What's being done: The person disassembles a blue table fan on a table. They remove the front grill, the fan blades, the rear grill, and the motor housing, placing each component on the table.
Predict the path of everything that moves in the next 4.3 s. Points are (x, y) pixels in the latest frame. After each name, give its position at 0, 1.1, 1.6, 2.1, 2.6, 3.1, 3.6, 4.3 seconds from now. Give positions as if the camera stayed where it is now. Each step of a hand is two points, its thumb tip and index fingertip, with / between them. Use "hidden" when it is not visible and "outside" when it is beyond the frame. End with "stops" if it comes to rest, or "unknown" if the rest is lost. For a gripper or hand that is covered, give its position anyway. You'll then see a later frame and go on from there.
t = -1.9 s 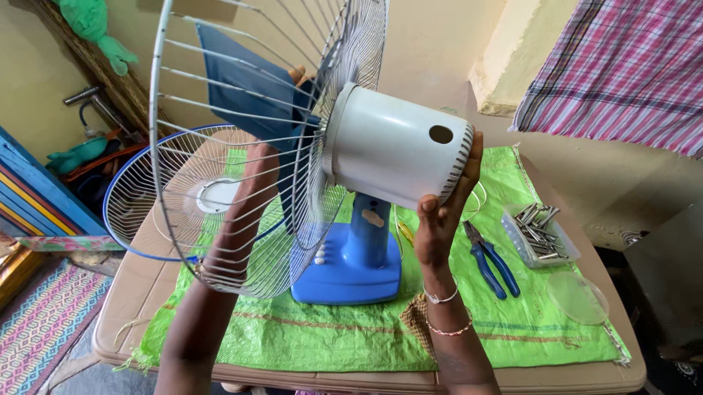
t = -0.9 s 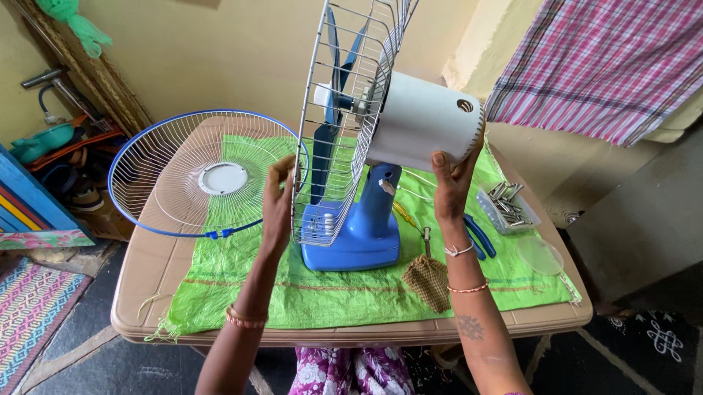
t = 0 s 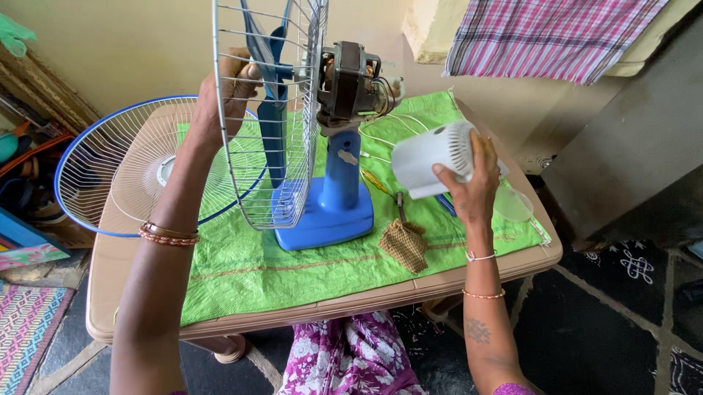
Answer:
blue table fan stand with motor: (341, 178) (339, 176) (352, 186) (364, 193) (356, 194) stops
white motor housing: (435, 159) (447, 178) stops
blue three-blade fan rotor: (272, 72) (295, 65) (361, 103) (365, 99) (348, 90) (346, 90) (351, 97) (355, 93)
white round blade cap: (252, 72) (270, 72) (347, 110) (351, 109) (336, 103) (335, 98) (338, 108) (341, 105)
white wire rear grill: (304, 77) (333, 73) (377, 77) (386, 82) (379, 75) stops
left hand: (257, 70)/(254, 63) (279, 83)/(261, 70) (349, 122)/(322, 108) (348, 118)/(321, 106) (346, 110)/(312, 107) (348, 97)/(317, 109) (357, 123)/(323, 110) (353, 114)/(329, 102)
right hand: (434, 168)/(475, 131) (333, 171)/(360, 146) (359, 179)/(372, 156) (387, 214)/(405, 184) (355, 166)/(364, 169) (347, 164)/(357, 167) (357, 171)/(368, 174) (373, 168)/(384, 172)

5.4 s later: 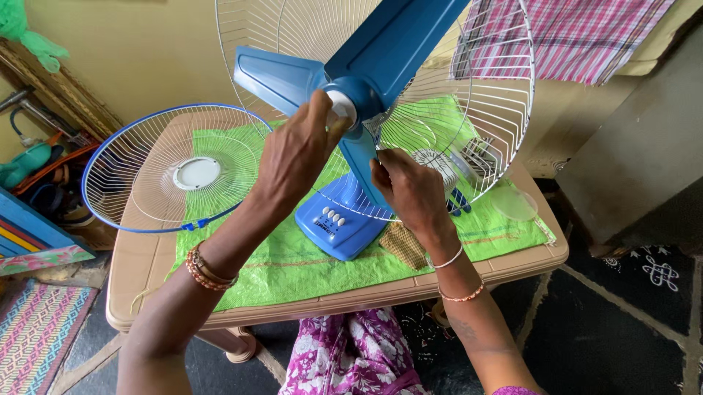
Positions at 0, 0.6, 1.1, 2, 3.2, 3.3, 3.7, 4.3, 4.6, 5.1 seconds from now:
white round blade cap: (339, 109) (324, 51) (329, 80) (321, 72) (323, 77) (328, 91) (329, 83) (331, 75) (335, 87) (338, 70)
left hand: (343, 129)/(323, 114) (336, 137)/(340, 109) (345, 139)/(322, 118) (352, 143)/(328, 101) (341, 132)/(333, 109) (354, 140)/(323, 118) (347, 133)/(333, 116) (344, 134)/(340, 118) (347, 139)/(329, 125) (341, 138)/(342, 117)

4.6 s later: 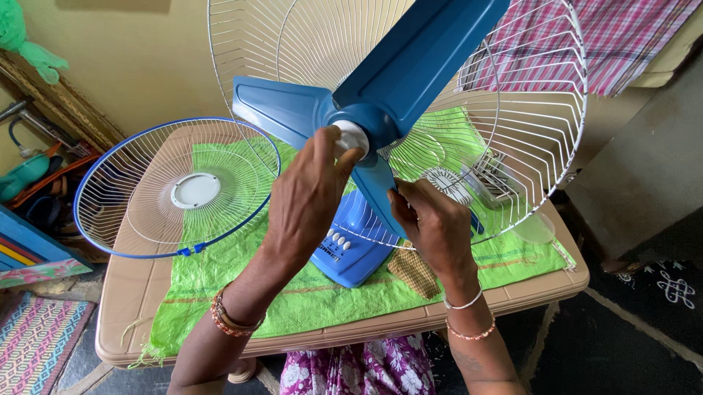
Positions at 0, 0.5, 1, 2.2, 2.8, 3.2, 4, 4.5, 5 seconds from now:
blue three-blade fan rotor: (362, 125) (364, 127) (361, 128) (362, 128) (348, 142) (348, 138) (329, 154) (118, 175) (192, 204)
white round blade cap: (349, 139) (349, 142) (348, 140) (348, 143) (286, 276) (281, 274) stops
left hand: (355, 165)/(335, 149) (349, 167)/(351, 146) (356, 162)/(341, 144) (357, 166)/(346, 143) (287, 278)/(285, 264) (297, 270)/(292, 241) (296, 156)/(297, 95) (148, 235)/(83, 171) (198, 176)/(178, 163)
right hand: (390, 195)/(395, 187) (391, 196)/(397, 190) (390, 196)/(394, 188) (389, 194)/(395, 187) (391, 193)/(400, 192) (379, 196)/(384, 169) (375, 203)/(375, 177) (360, 235)/(356, 211) (346, 241)/(347, 213)

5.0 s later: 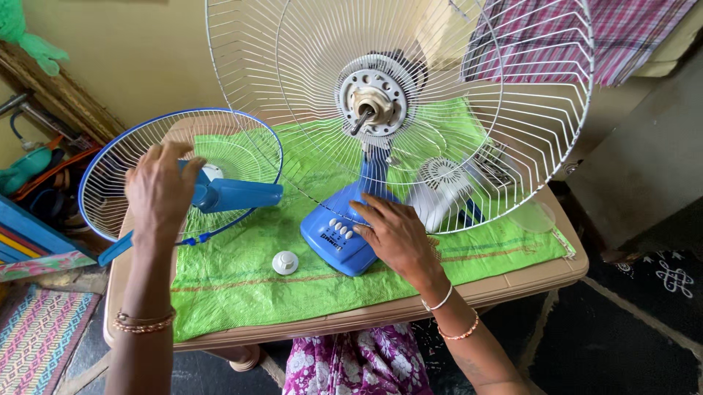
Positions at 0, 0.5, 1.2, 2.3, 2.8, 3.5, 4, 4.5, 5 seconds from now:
left hand: (207, 164)/(187, 152) (387, 123)/(363, 89) (367, 123)/(387, 111) (368, 98)/(349, 103) (363, 139)/(355, 137) (368, 163)/(347, 128) (363, 158)/(338, 126) (352, 162)/(340, 114) (347, 156)/(337, 105)
right hand: (353, 228)/(353, 201) (352, 231)/(346, 197) (364, 222)/(344, 204) (358, 223)/(341, 204) (355, 221)/(340, 204) (354, 228)/(354, 226) (356, 227)/(354, 223) (353, 227)/(347, 218) (352, 225)/(343, 215)

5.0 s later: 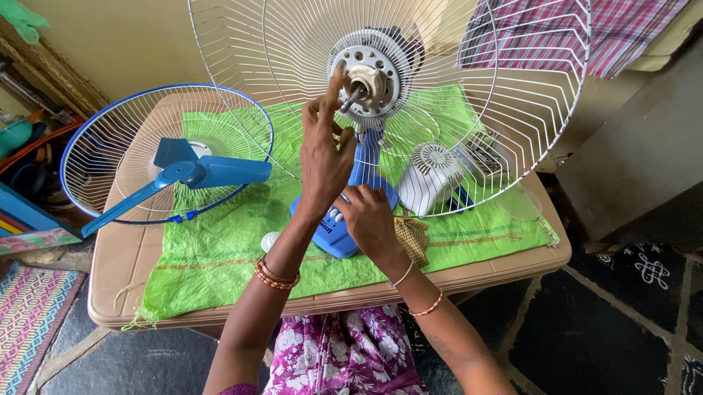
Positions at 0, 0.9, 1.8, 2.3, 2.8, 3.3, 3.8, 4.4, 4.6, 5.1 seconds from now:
left hand: (339, 134)/(330, 79) (353, 135)/(334, 111) (363, 104)/(360, 63) (384, 129)/(362, 115) (372, 126)/(353, 99) (372, 130)/(355, 105) (366, 114)/(390, 71) (369, 145)/(383, 118) (365, 136)/(376, 104) (372, 153)/(344, 81)

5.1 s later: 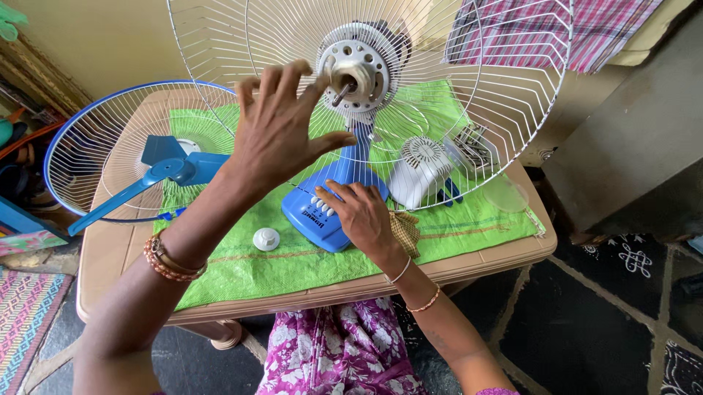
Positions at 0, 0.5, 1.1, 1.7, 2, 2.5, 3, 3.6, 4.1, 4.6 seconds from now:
cream plastic lock nut: (353, 80) (348, 80) (346, 79) (344, 80) (340, 92) (292, 121) (232, 228) (224, 243) stops
white wire rear grill: (354, 74) (354, 74) (354, 74) (354, 74) (354, 74) (354, 74) (347, 67) (142, 232) (99, 101) (165, 151)
left hand: (354, 148)/(323, 75) (363, 138)/(362, 80) (370, 156)/(363, 96) (367, 160)/(346, 107) (360, 132)/(332, 68) (303, 135)/(272, 92) (242, 235)/(227, 203) (185, 243)/(190, 230) (104, 210)/(113, 201) (128, 197)/(139, 197)
right hand: (339, 202)/(319, 189) (339, 203)/(323, 192) (336, 204)/(321, 195) (336, 205)/(317, 193) (338, 204)/(317, 193) (335, 219)/(321, 202) (404, 197)/(421, 172) (349, 231)/(349, 197) (403, 162)/(449, 118) (424, 162)/(466, 126)

